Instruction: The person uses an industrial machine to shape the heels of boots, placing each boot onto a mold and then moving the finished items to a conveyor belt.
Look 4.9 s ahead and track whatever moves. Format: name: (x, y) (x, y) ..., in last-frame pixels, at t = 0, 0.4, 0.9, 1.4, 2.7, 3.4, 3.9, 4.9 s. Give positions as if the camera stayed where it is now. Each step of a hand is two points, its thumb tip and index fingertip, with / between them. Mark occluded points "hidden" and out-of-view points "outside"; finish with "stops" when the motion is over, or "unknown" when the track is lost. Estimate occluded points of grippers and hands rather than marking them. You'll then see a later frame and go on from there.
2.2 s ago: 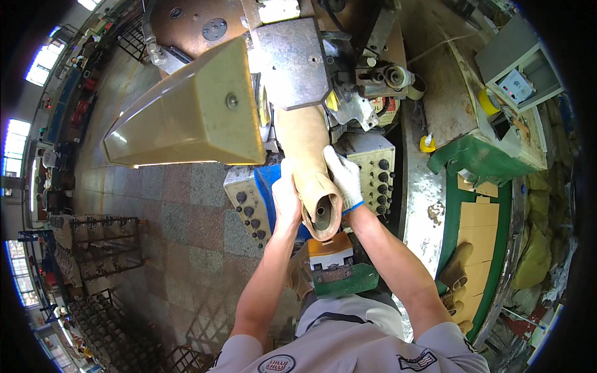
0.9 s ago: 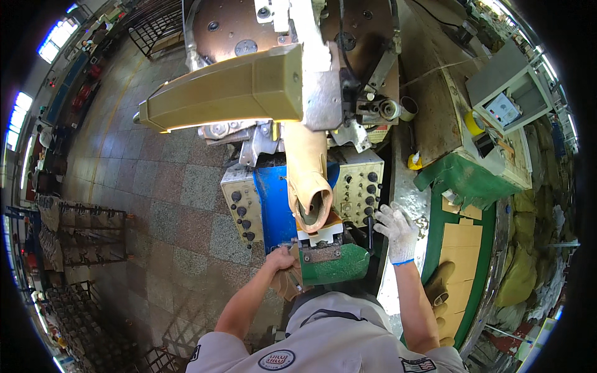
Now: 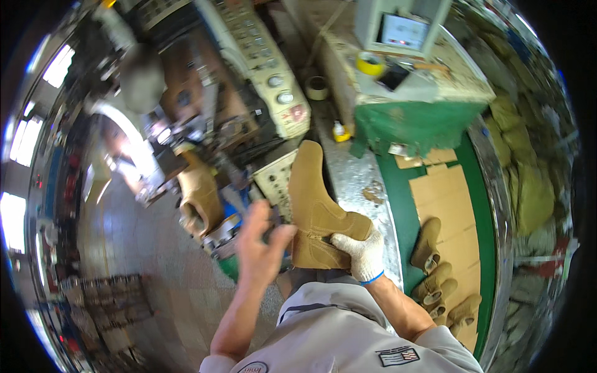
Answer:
tan suede boot: (199, 194) (199, 197) (205, 195) (343, 223) (458, 259) stops
tan suede boot: (319, 213) (419, 208) (423, 231) stops
tan suede boot: hidden (410, 154) (410, 154) (410, 154) (399, 163) (354, 202) (252, 208) (216, 190)
left hand: (279, 226)/(259, 204) (193, 199)/(170, 197) (186, 203)/(181, 194) (313, 232)/(324, 228) (247, 241)/(246, 244) (282, 186)/(285, 183) (213, 186)/(213, 185) (196, 192)/(212, 186)
right hand: (334, 239)/(346, 221) (416, 216)/(430, 218) (392, 209)/(398, 203) (393, 199)/(366, 181) (391, 152)/(398, 166) (367, 189)/(349, 186) (252, 187)/(248, 183) (214, 169)/(214, 171)

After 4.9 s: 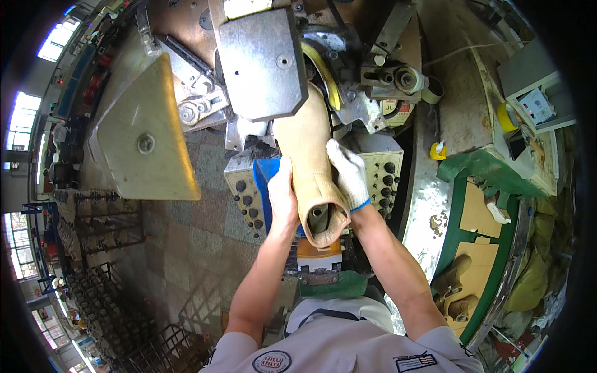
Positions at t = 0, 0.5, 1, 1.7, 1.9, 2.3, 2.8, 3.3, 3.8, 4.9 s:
tan suede boot: (310, 168) (306, 173) (308, 172) (310, 167) (310, 167) (305, 171) (311, 179) (293, 173) hidden hidden
tan suede boot: (495, 207) (495, 207) (495, 207) (495, 207) (495, 207) (495, 207) (495, 207) (495, 207) (484, 221) (369, 226)
left hand: (282, 161)/(304, 158) (283, 163)/(302, 167) (286, 161)/(306, 167) (287, 162)/(308, 168) (289, 164)/(308, 169) (282, 165)/(302, 169) (257, 209)/(260, 186) (302, 198)/(266, 173) (304, 184)/(287, 169) (333, 171)/(331, 165)
right hand: (328, 144)/(320, 143) (327, 149)/(317, 154) (331, 147)/(318, 156) (334, 148)/(321, 165) (333, 149)/(321, 166) (331, 150)/(317, 166) (432, 219)/(417, 213) (459, 236)/(454, 233) (490, 214)/(485, 220) (390, 217)/(372, 198)

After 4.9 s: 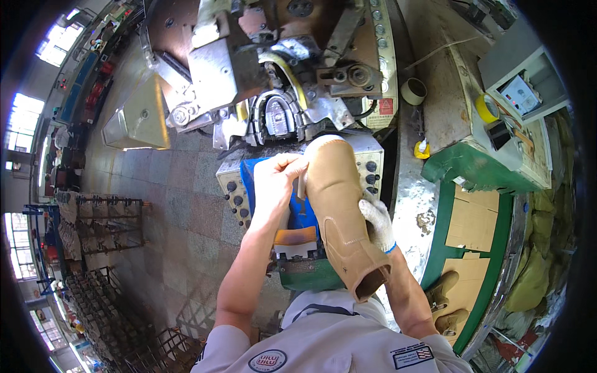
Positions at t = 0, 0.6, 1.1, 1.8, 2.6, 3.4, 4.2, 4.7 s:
tan suede boot: hidden hidden hidden hidden hidden hidden (239, 273) (422, 259)
tan suede boot: (341, 213) (297, 189) (281, 167) (285, 165) (284, 162) (286, 166) stops
left hand: (305, 162)/(304, 157) (240, 133)/(251, 138) (264, 156)/(284, 158) (267, 156)/(290, 156) (265, 151)/(291, 156) (274, 199)/(266, 197) (238, 295)/(234, 271) (257, 223)/(244, 211)
right hand: (360, 203)/(346, 188) (318, 171)/(309, 163) (300, 142)/(296, 139) (304, 138)/(296, 143) (304, 135)/(295, 147) (341, 161)/(328, 163) (372, 225)/(361, 210) (433, 237)/(408, 219)

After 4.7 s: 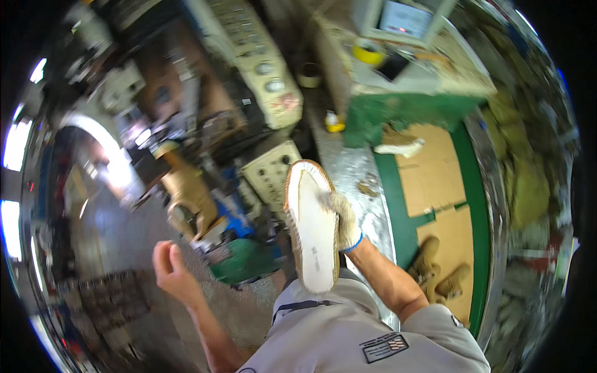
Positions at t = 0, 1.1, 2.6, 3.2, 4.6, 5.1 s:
tan suede boot: (312, 224) (429, 225) (429, 225) hidden hidden hidden
tan suede boot: (189, 196) (326, 213) (420, 226) stops
tan suede boot: (399, 143) (399, 143) (322, 195) (200, 208) (193, 193) (178, 191)
left hand: (178, 245)/(168, 240) (308, 252)/(301, 223) (246, 204)/(246, 197) (183, 205)/(183, 198) (181, 196)/(202, 191) (180, 219)/(167, 208)
right hand: (330, 198)/(305, 193) (382, 195)/(355, 178) (340, 184)/(319, 184) (210, 186)/(210, 184) (202, 172)/(203, 188) (331, 179)/(322, 182)

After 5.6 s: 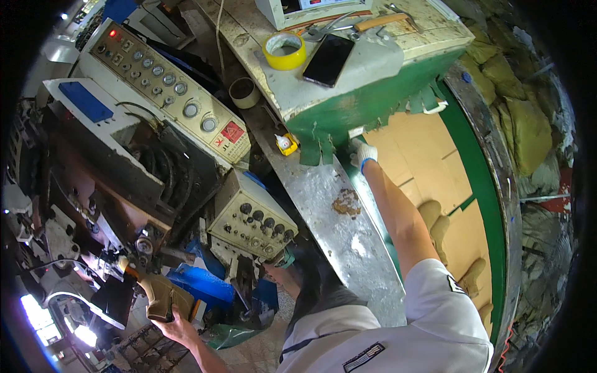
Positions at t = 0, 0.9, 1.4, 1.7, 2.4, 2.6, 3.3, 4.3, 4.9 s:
tan suede boot: (163, 296) (159, 280) (186, 311) hidden hidden hidden hidden (257, 281) (201, 341)
tan suede boot: hidden (329, 229) (179, 316) (159, 304) (151, 289) (150, 290) (156, 284) (161, 291) (161, 291)
left hand: (171, 308)/(152, 308) (179, 295)/(163, 293) (173, 306)/(165, 288) (163, 283)/(159, 272) (158, 273)/(171, 260) (159, 273)/(173, 262) (167, 269)/(182, 260) (260, 286)/(261, 287) outside/(199, 359)
right hand: (353, 139)/(353, 144) (354, 217)/(334, 214) (200, 285)/(200, 269) (171, 273)/(174, 257) (162, 256)/(167, 253) (162, 257)/(165, 256) (169, 253)/(180, 262) (258, 252)/(256, 242) (206, 329)/(196, 307)

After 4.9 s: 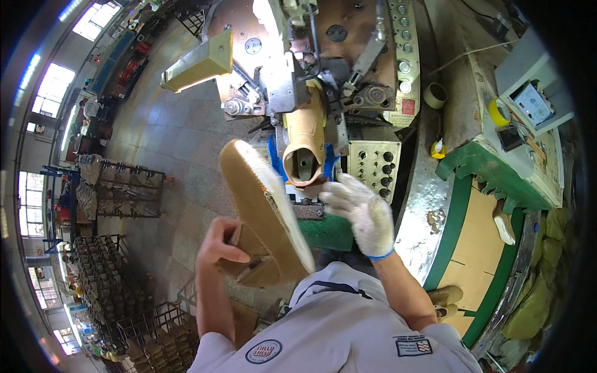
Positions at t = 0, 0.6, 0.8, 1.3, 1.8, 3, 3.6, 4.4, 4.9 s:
tan suede boot: (264, 219) (440, 253) (446, 273) (445, 277) (445, 277) (445, 277) hidden hidden hidden
tan suede boot: (304, 135) (302, 137) (303, 132) (370, 193) (460, 239) (454, 263) stops
tan suede boot: (504, 222) (504, 222) (504, 222) (504, 222) (504, 222) (495, 230) (385, 193) (328, 173) (308, 142)
left hand: (254, 251)/(263, 233) (295, 156)/(271, 136) (294, 151)/(279, 134) (323, 219)/(343, 200) (320, 182)/(316, 174) (315, 206)/(313, 201) (367, 139)/(365, 137) (306, 115)/(309, 116) (284, 118)/(281, 112)
right hand: (378, 197)/(345, 178) (457, 233)/(454, 237) (447, 264)/(454, 269) (452, 219)/(425, 189) (467, 224)/(471, 215) (489, 241)/(487, 231) (402, 182)/(391, 173) (343, 160)/(346, 145) (324, 119)/(325, 120)

